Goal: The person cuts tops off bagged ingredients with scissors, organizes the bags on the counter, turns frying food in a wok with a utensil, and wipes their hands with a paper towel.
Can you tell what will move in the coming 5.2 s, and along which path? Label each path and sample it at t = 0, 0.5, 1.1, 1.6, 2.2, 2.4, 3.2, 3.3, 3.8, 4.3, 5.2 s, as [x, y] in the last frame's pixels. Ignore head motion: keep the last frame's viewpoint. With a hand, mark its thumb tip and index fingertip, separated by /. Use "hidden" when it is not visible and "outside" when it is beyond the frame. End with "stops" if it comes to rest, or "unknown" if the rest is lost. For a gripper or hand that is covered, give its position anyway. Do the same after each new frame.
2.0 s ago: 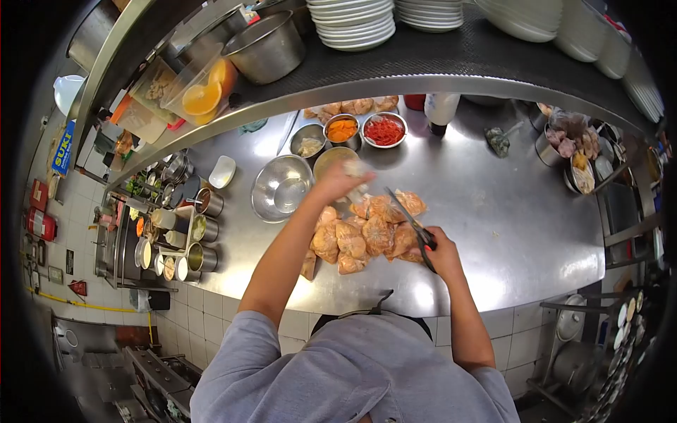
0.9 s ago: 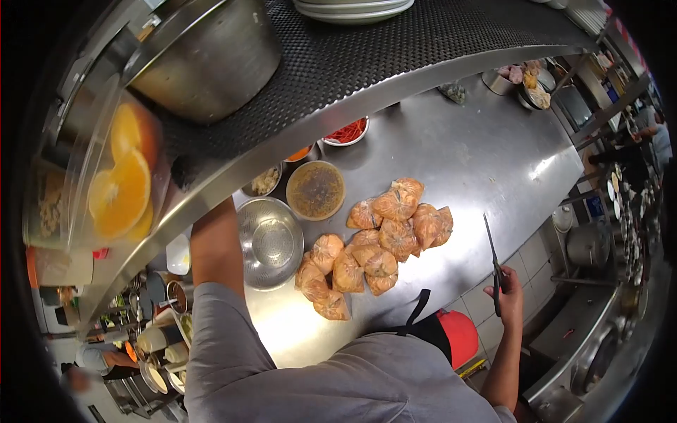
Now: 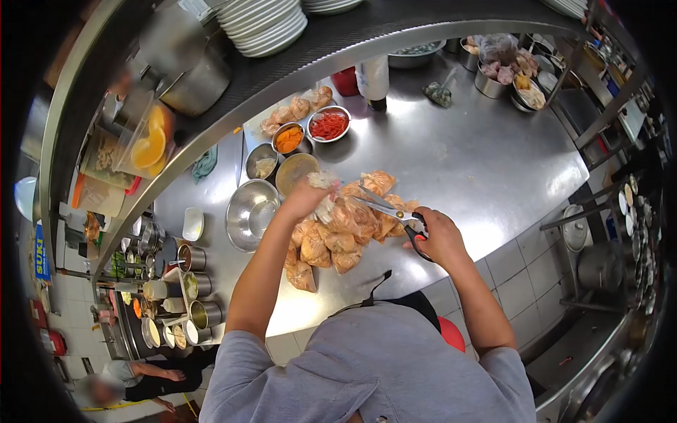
black and red scissors: [402, 217] [406, 216] [386, 217] [408, 207] [382, 226] [370, 223] [397, 221] [406, 220] [431, 229] [399, 200] [348, 221]
bunch of cut plastic bag tops: [322, 190] [352, 195] [351, 200] [346, 192] [325, 208] [331, 211] [253, 162] [245, 159] [252, 154] [259, 148] [318, 212]
bag of marinated chicken: [349, 215] [370, 222] [370, 226] [372, 215] hidden hidden hidden hidden hidden hidden hidden
bag of marinated chicken: hidden hidden hidden hidden hidden hidden hidden hidden hidden [284, 141] [348, 201]
left hand: [338, 183]/[331, 193] [370, 193]/[358, 200] [366, 201]/[359, 203] [360, 189]/[358, 192] [339, 209]/[334, 204] [348, 212]/[342, 210] [250, 154]/[253, 157] [245, 151]/[247, 154] [265, 124]/[268, 126] [261, 127]/[258, 123] [316, 221]/[319, 209]
right hand: [409, 242]/[420, 212] [418, 239]/[425, 211] [401, 231]/[402, 211] [418, 229]/[423, 207] [398, 246]/[399, 214] [384, 243]/[385, 212] [400, 242]/[410, 220] [407, 244]/[417, 221] [420, 253]/[439, 234] [402, 230]/[417, 201] [362, 238]/[361, 211]

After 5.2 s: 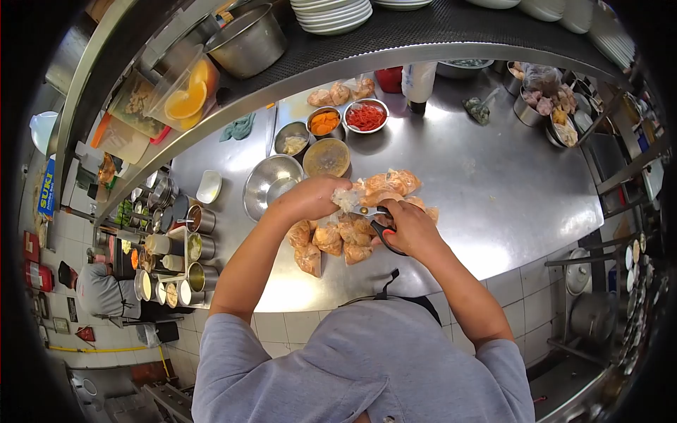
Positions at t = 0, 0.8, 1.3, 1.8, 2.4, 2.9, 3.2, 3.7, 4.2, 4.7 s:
black and red scissors: [372, 214] [411, 205] [471, 247] [452, 220] [359, 214] [352, 211] [386, 206] [464, 235] stops
bunch of cut plastic bag tops: [345, 199] [304, 130] hidden hidden [314, 193] [328, 190] [313, 140] hidden hidden hidden
bag of marinated chicken: [372, 195] [342, 189] stops
left hand: [341, 206]/[347, 196] [316, 115]/[310, 116] [324, 81]/[324, 86] [311, 83]/[311, 86] [323, 200]/[321, 194] [332, 198]/[332, 192] [325, 139]/[319, 141] [351, 87]/[347, 77] [341, 102]/[339, 95] [364, 86]/[362, 82]
right hand: [382, 233]/[386, 207] [411, 237]/[428, 203] [452, 269]/[478, 254] [441, 250]/[464, 225] [377, 237]/[378, 202] [368, 227]/[364, 203] [393, 235]/[404, 203] [449, 255]/[469, 240] [453, 251]/[471, 238] [453, 257]/[471, 245]

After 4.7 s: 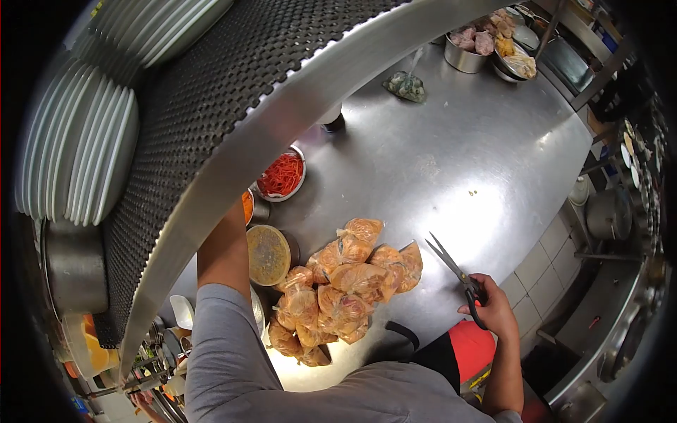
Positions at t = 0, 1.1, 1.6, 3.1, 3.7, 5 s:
black and red scissors: [463, 278] [360, 337] [344, 338] [337, 349] [346, 349] [297, 412]
bunch of cut plastic bag tops: hidden [283, 340] [299, 341] [305, 348] [259, 366] [281, 418]
left hand: [259, 135]/[255, 129] [301, 345]/[292, 336] [315, 349]/[308, 328] [319, 356]/[311, 337] [282, 367]/[271, 357] [284, 411]/[285, 406]
right hand: [457, 312]/[472, 280] [395, 350]/[386, 317] [371, 345]/[359, 322] [369, 359]/[348, 332] [383, 359]/[361, 328] [305, 396]/[292, 388]

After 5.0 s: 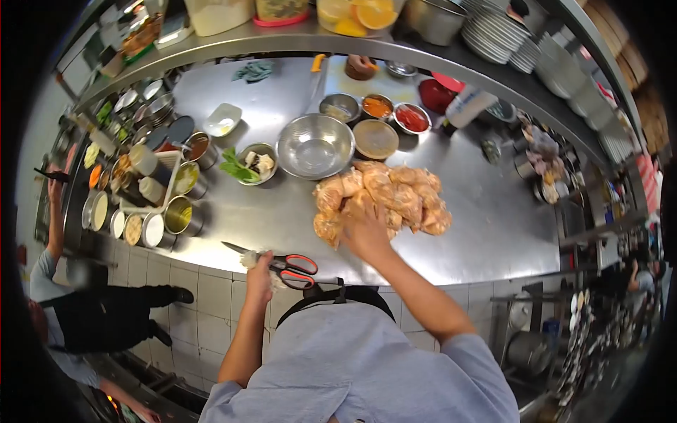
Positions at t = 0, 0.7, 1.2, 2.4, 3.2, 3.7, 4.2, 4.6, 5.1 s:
black and red scissors: [279, 264] [307, 236] [302, 244] [318, 271] [324, 272] [322, 275] [328, 269] [308, 293] [309, 280]
bunch of cut plastic bag tops: [252, 260] [288, 228] [281, 240] [292, 271] [299, 269] [297, 272] [304, 266] [283, 296] [283, 279]
bag of marinated chicken: [436, 218] [428, 216] [450, 191] [455, 158] hidden hidden hidden hidden hidden
bag of marinated chicken: hidden hidden [416, 211] [416, 211] [412, 207] [421, 209] [431, 178] hidden hidden
bag of marinated chicken: hidden hidden [435, 194] [447, 196] [447, 196] [455, 196] stops
left hand: [270, 252]/[269, 251] [302, 223]/[305, 225] [293, 232]/[298, 236] [306, 261]/[304, 259] [318, 262]/[313, 257] [315, 264]/[311, 261] [320, 258]/[321, 259] [297, 285]/[298, 285] [301, 271]/[301, 267]
right hand: [344, 234]/[343, 218] [428, 212]/[439, 194] [448, 198]/[456, 188] [450, 158]/[449, 150] [412, 212]/[414, 189] [458, 179]/[462, 173] [423, 188]/[423, 168] [406, 169]/[405, 150] [393, 170]/[392, 164]

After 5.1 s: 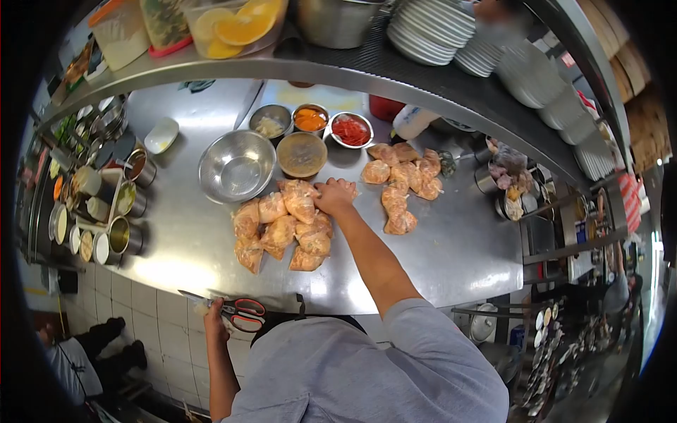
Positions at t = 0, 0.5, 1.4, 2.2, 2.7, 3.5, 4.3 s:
black and red scissors: [228, 309] [230, 304] [223, 305] [222, 290] [238, 282] [232, 291] [226, 304]
bunch of cut plastic bag tops: [204, 307] [204, 302] [198, 303] [199, 284] [212, 276] [207, 285] [200, 302]
bag of marinated chicken: [334, 194] [354, 193] hidden hidden hidden hidden hidden
bag of marinated chicken: [299, 198] [299, 198] [301, 205] [373, 225] [386, 206] hidden hidden
bag of marinated chicken: [314, 240] [314, 240] [314, 240] [362, 264] [353, 260] [363, 253] hidden
left hand: [220, 300]/[222, 295] [219, 295]/[222, 290] [213, 296]/[216, 294] [213, 279]/[215, 277] [229, 272]/[230, 267] [223, 280]/[226, 280] [215, 294]/[217, 292]
right hand: [318, 193]/[319, 185] [363, 192]/[367, 193] [292, 235]/[291, 201] [362, 251]/[366, 239] [387, 219]/[385, 219] [360, 267]/[367, 248] [297, 265]/[294, 243]

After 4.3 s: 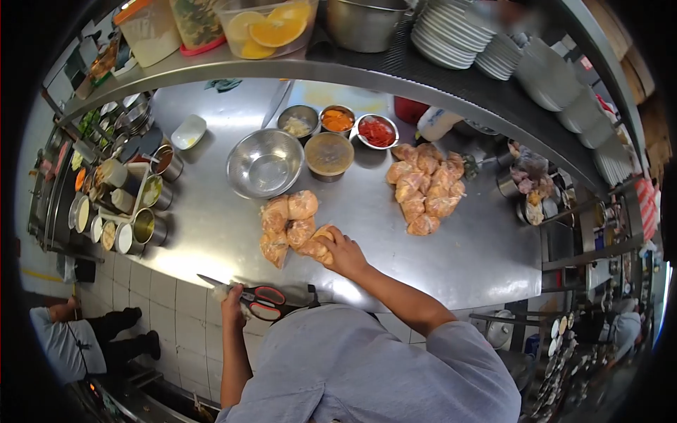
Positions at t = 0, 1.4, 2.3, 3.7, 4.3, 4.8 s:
black and red scissors: [249, 296] [250, 299] [236, 292] [253, 289] [225, 306] [265, 268]
bunch of cut plastic bag tops: [223, 293] [225, 296] [213, 287] [228, 282] [203, 301] [247, 258]
bag of marinated chicken: [275, 216] [275, 216] [275, 216] [275, 216] [269, 210] [305, 254]
bag of marinated chicken: [303, 205] [303, 205] [358, 234] hidden hidden hidden
bag of marinated chicken: [299, 233] [299, 233] [348, 261] [388, 219] stops
bag of marinated chicken: [313, 244] [428, 169] hidden hidden hidden hidden
left hand: [238, 285]/[241, 284] [240, 289]/[243, 290] [229, 282]/[232, 283] [244, 277]/[248, 278] [217, 296]/[220, 296] [263, 256]/[268, 257]
right hand: [322, 261]/[320, 239] [422, 175]/[431, 159] [349, 249]/[356, 232] [390, 227]/[400, 205] [259, 221]/[276, 197] [299, 247]/[311, 240]

